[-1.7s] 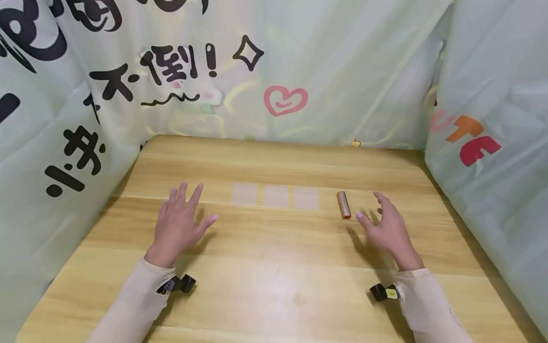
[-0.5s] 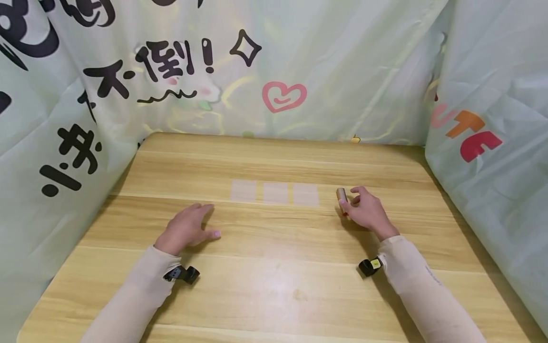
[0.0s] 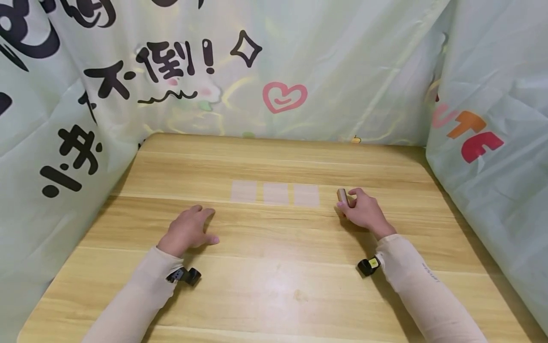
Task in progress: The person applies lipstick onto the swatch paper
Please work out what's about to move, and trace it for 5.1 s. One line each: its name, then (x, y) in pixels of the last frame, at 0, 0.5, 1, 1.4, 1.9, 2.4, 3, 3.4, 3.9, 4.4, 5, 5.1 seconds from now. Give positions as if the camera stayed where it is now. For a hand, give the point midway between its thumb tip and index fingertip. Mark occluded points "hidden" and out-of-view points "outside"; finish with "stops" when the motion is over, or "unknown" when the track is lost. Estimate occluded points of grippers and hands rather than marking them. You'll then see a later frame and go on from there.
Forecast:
rose-gold lipstick tube with red bullet: (345, 207) (345, 206) (346, 205) (347, 204) (349, 201) (349, 199) (346, 197) (347, 196) (344, 196) (337, 196) (332, 193) (331, 194)
rose-gold lipstick cap: (342, 195) (342, 196) (342, 196) (342, 195) (343, 192) (343, 189) (339, 187) (339, 186) (336, 186) (328, 185) (324, 182) (323, 182)
right hand: (350, 198) (348, 201) (350, 203) (350, 203) (351, 200) (351, 196) (348, 195) (349, 195) (344, 195) (340, 193) (335, 192) (335, 192)

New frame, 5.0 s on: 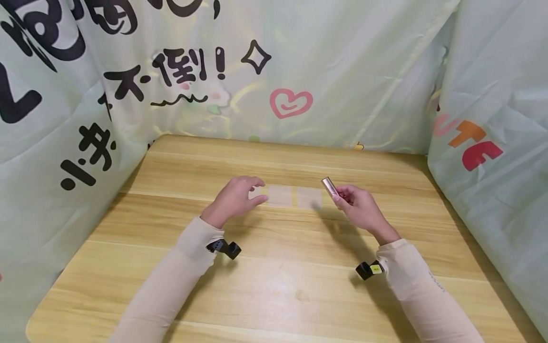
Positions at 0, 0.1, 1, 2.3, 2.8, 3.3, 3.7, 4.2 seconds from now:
rose-gold lipstick tube with red bullet: (336, 195) (335, 196) (328, 198) (318, 204) stops
rose-gold lipstick cap: (328, 185) (327, 184) (317, 188) (306, 193) stops
left hand: (270, 193) (272, 192) (288, 186) (309, 193) (312, 196) (313, 198) stops
right hand: (338, 194) (338, 195) (330, 197) (319, 203) stops

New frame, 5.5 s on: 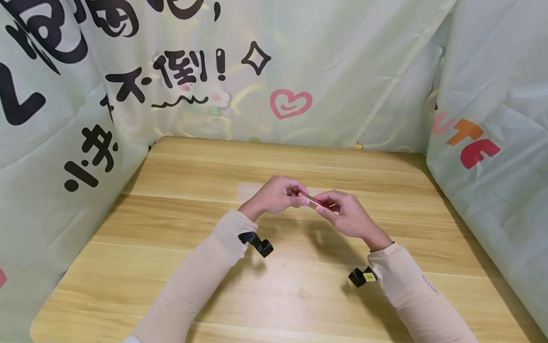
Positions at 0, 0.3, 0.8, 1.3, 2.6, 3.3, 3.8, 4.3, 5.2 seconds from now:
rose-gold lipstick cap: (304, 195) (300, 191) (291, 185) (291, 191) (290, 209) (289, 223) (287, 226) (286, 226) (307, 226)
left hand: (313, 201) (308, 196) (299, 190) (299, 195) (298, 214) (295, 229) (293, 232) (292, 233) (313, 232)
right hand: (319, 206) (322, 206) (325, 203) (330, 204) stops

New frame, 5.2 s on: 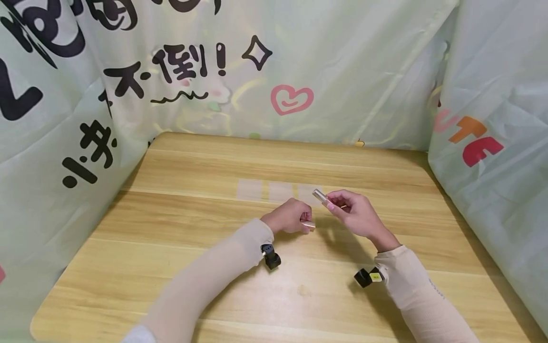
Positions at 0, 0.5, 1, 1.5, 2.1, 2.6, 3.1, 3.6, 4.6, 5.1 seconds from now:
rose-gold lipstick tube with red bullet: (325, 200) (331, 196) (331, 194) (342, 192) (350, 196) (331, 199) (315, 201) (307, 203) (306, 200) (307, 198)
rose-gold lipstick cap: (307, 224) (328, 221) (336, 216) (337, 216) (336, 216) (336, 216) hidden hidden hidden hidden
left hand: (314, 230) (335, 224) (341, 217) (342, 215) (311, 202) (311, 190) stops
right hand: (331, 203) (336, 198) (337, 196) (347, 192) (354, 197) (337, 204) (322, 205) (313, 205) stops

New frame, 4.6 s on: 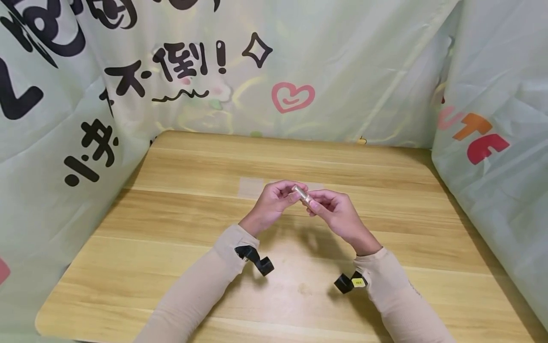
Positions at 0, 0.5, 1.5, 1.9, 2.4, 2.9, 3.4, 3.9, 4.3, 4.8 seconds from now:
left hand: (308, 191) (309, 190) (306, 187) (306, 187) (307, 185) (306, 184) (302, 181) stops

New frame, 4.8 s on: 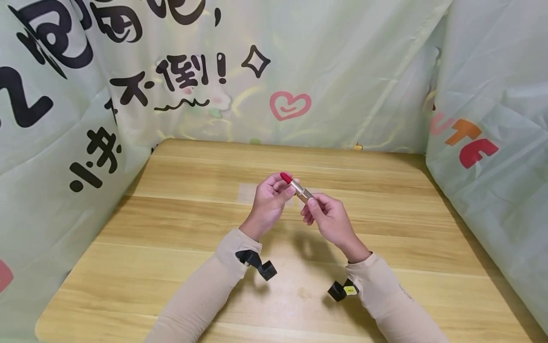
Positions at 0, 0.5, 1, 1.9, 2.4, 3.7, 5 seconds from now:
rose-gold lipstick tube with red bullet: (302, 193) (301, 193) (300, 192) (296, 189) (295, 188) (284, 183) (273, 188)
left hand: (299, 184) (298, 183) (297, 183) (293, 181) (292, 181) (249, 194) (246, 194)
right hand: (310, 202) (309, 202) (308, 200) (303, 196) (301, 192) (289, 187) (276, 191)

